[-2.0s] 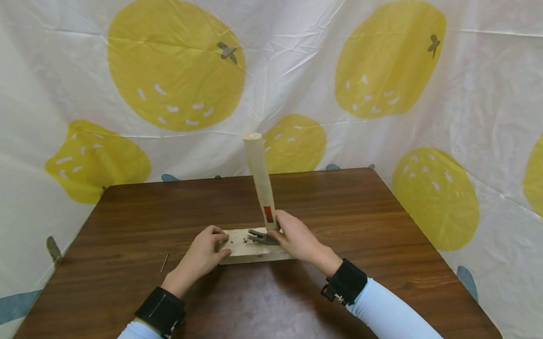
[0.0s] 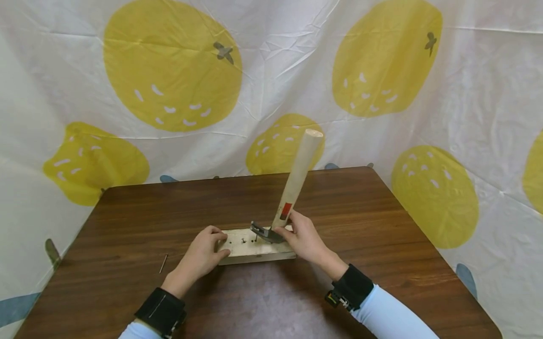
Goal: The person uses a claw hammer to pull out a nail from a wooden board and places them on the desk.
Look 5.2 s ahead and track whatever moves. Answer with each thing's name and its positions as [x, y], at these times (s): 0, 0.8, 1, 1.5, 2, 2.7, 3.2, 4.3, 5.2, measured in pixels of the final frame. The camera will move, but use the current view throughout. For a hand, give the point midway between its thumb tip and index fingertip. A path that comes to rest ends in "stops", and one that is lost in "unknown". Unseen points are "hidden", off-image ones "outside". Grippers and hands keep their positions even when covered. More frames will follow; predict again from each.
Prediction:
claw hammer with wooden handle: [292, 193] [297, 193] [299, 193] [298, 194] [297, 193] [291, 195] [286, 196] [279, 197] [277, 197]
thin metal nail: [256, 236] [259, 235] [259, 235] [259, 234] [256, 232] [249, 228] [230, 231] hidden hidden
left hand: [228, 238] [252, 230] [254, 230] [257, 231] [255, 230] [245, 224] [230, 225] [195, 249] [177, 251]

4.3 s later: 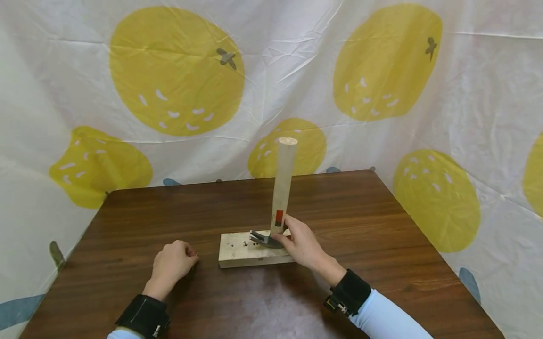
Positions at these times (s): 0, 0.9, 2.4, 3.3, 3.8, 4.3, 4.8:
claw hammer with wooden handle: [281, 200] [279, 199] [269, 201] [243, 201] [237, 203] [236, 202] [248, 199]
left hand: [197, 251] [179, 254] [217, 240] [225, 242] stops
right hand: [269, 226] [267, 226] [265, 228] [257, 228] [254, 228] stops

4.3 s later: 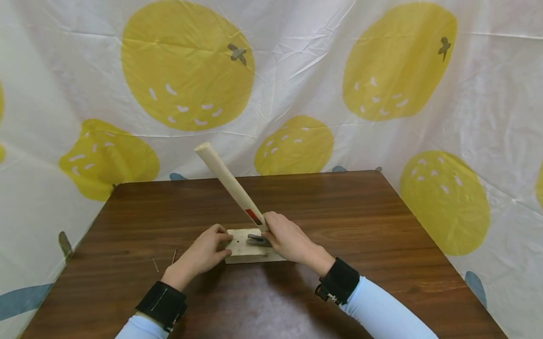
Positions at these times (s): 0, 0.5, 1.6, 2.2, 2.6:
claw hammer with wooden handle: [243, 199] [255, 197] [278, 196] [290, 195] [296, 195]
left hand: [231, 239] [231, 238] [232, 238] [233, 236] [245, 232]
right hand: [257, 224] [259, 223] [266, 224] [270, 222] [273, 222]

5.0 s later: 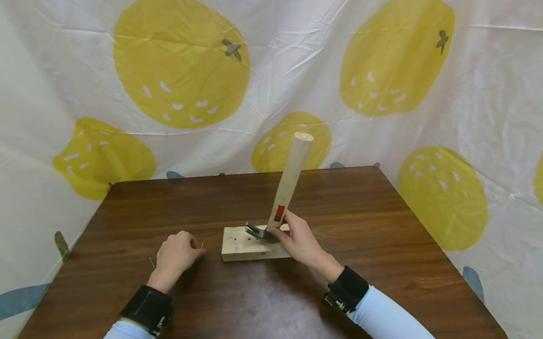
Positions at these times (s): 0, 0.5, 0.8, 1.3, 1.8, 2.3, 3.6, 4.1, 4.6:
claw hammer with wooden handle: [284, 194] [283, 195] [282, 195] [279, 196] [275, 198] [275, 199] [271, 201] [267, 197] [260, 194]
thin metal nail: [201, 247] [186, 253] [176, 253] [167, 252] [164, 254] hidden [160, 260] stops
left hand: [203, 246] [185, 252] [178, 253] [168, 253] [166, 254] [173, 248] [231, 238] [262, 231] [264, 232]
right hand: [266, 220] [265, 221] [265, 221] [264, 223] [263, 225] [263, 225] [261, 224] [257, 224] [255, 226]

